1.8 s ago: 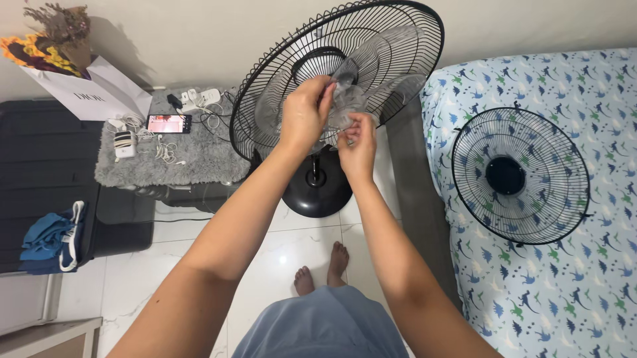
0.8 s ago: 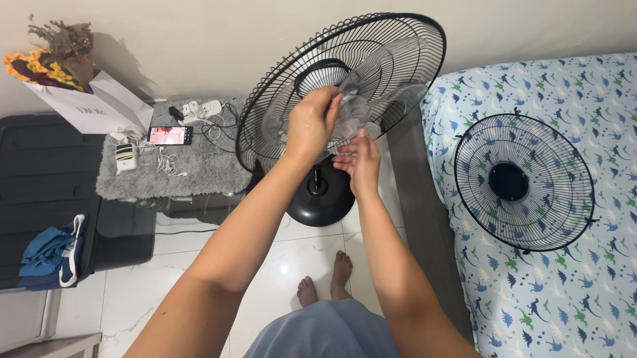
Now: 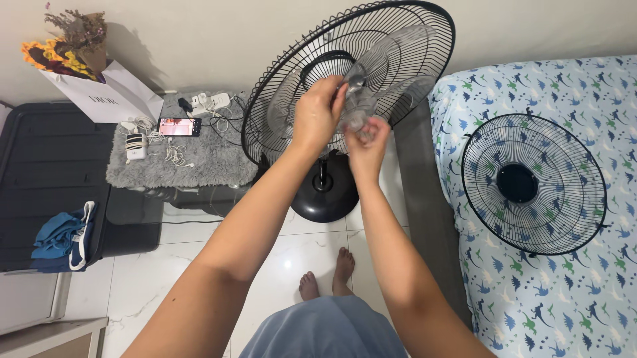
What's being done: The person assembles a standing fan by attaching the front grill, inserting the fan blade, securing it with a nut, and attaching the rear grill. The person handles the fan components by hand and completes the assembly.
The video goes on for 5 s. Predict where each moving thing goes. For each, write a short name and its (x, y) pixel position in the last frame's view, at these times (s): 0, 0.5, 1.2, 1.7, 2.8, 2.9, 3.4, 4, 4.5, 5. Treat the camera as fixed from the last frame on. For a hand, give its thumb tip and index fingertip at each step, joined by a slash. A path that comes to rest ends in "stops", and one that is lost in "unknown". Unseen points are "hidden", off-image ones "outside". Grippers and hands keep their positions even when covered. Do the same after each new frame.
black front fan grill with logo cap: (527, 184) (527, 184) (527, 184) (527, 184) (527, 184) (527, 184) (531, 196) (535, 168) (498, 146) (446, 178)
clear plastic fan blade: (353, 92) (354, 92) (358, 91) (361, 98) (366, 105) (377, 109) (386, 133) stops
small translucent blade nut: (356, 121) (357, 119) (365, 121) (364, 129) (373, 137) (382, 149) stops
left hand: (345, 87)/(341, 79) (347, 87)/(343, 79) (349, 86)/(345, 79) (356, 92)/(352, 83) (351, 100)/(349, 91) (360, 119)/(352, 85) (394, 209)/(386, 174) (452, 193)/(421, 167) (414, 186)/(384, 163) (351, 234)/(322, 216)
right hand: (347, 127)/(368, 119) (357, 118)/(358, 123) (351, 128)/(363, 120) (357, 124)/(346, 133) (360, 146)/(373, 137) (392, 159)/(415, 138) (502, 241)/(496, 233) outside outside (597, 110)/(576, 120)

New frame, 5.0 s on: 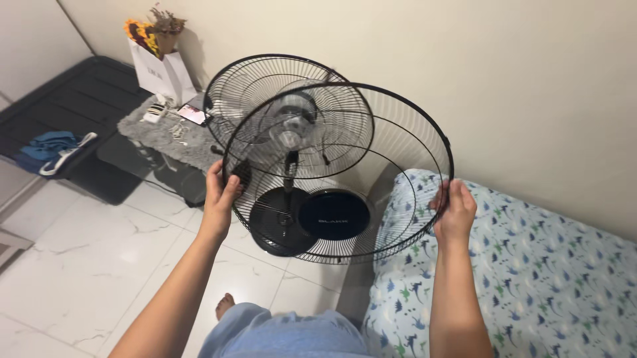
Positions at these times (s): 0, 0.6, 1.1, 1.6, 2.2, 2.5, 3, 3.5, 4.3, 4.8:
black front fan grill with logo cap: (335, 187) (308, 188) (321, 183) (317, 150) (283, 122) (286, 118) (304, 143) (296, 141) (301, 136) (303, 115)
left hand: (234, 179)/(225, 161) (195, 179)/(166, 156) (188, 168)/(202, 164) (189, 108)/(194, 95) (150, 106)/(159, 114) (165, 126)/(170, 125) (199, 163)/(213, 173) (199, 174)/(212, 183) (197, 148)/(191, 148) (211, 97)/(210, 92)
right hand: (457, 181)/(444, 186) (407, 156)/(401, 161) (454, 157)/(440, 174) (427, 141)/(416, 148) (415, 162)/(415, 147) (415, 149)/(404, 149) (411, 136)/(404, 140) (400, 140)/(392, 143) (394, 142)/(401, 139) (392, 128)/(400, 122)

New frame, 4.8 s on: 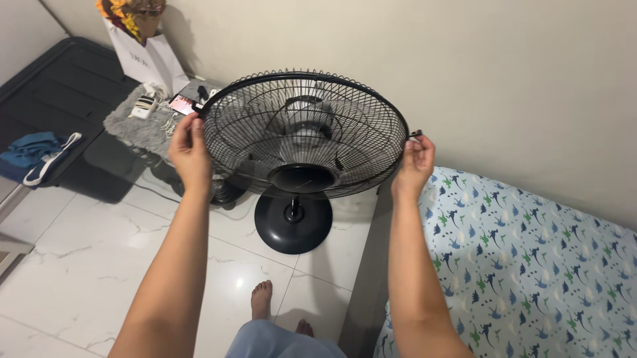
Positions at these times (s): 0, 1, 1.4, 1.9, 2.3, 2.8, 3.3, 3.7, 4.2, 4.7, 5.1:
black front fan grill with logo cap: (304, 144) (313, 147) (312, 147) (314, 147) (313, 143) (297, 146) (299, 141) (296, 133) (312, 143) (312, 141) (313, 137)
left hand: (197, 121)/(196, 114) (210, 120)/(195, 102) (209, 119)/(203, 108) (203, 117)/(200, 114) (203, 113)/(202, 107) (208, 174)/(216, 177) (212, 167)/(212, 161) (208, 169)/(208, 166) (217, 169)/(225, 162) (217, 176)/(216, 167) (219, 176)/(216, 173)
right hand: (409, 144)/(417, 137) (411, 145)/(415, 136) (410, 143)/(415, 133) (413, 143)/(417, 134) (414, 138)/(413, 129) (394, 185)/(363, 188) (375, 189)/(379, 184) (376, 188)/(382, 183) (383, 191)/(376, 177) stops

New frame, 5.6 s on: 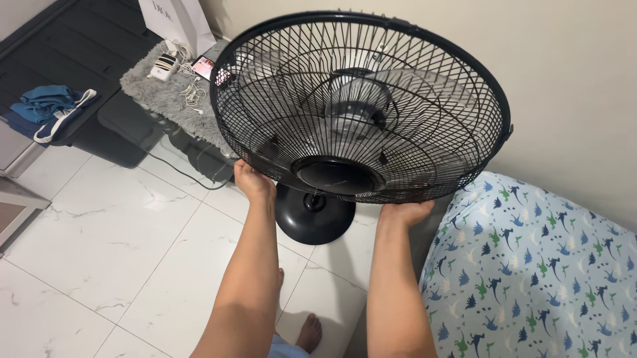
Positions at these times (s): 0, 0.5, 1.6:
black front fan grill with logo cap: (354, 121) (354, 118) (328, 119)
black standing fan with rear grill: (345, 130) (346, 128) (331, 128)
left hand: (251, 158)/(248, 158) (250, 154)/(251, 144) (290, 181)/(310, 171)

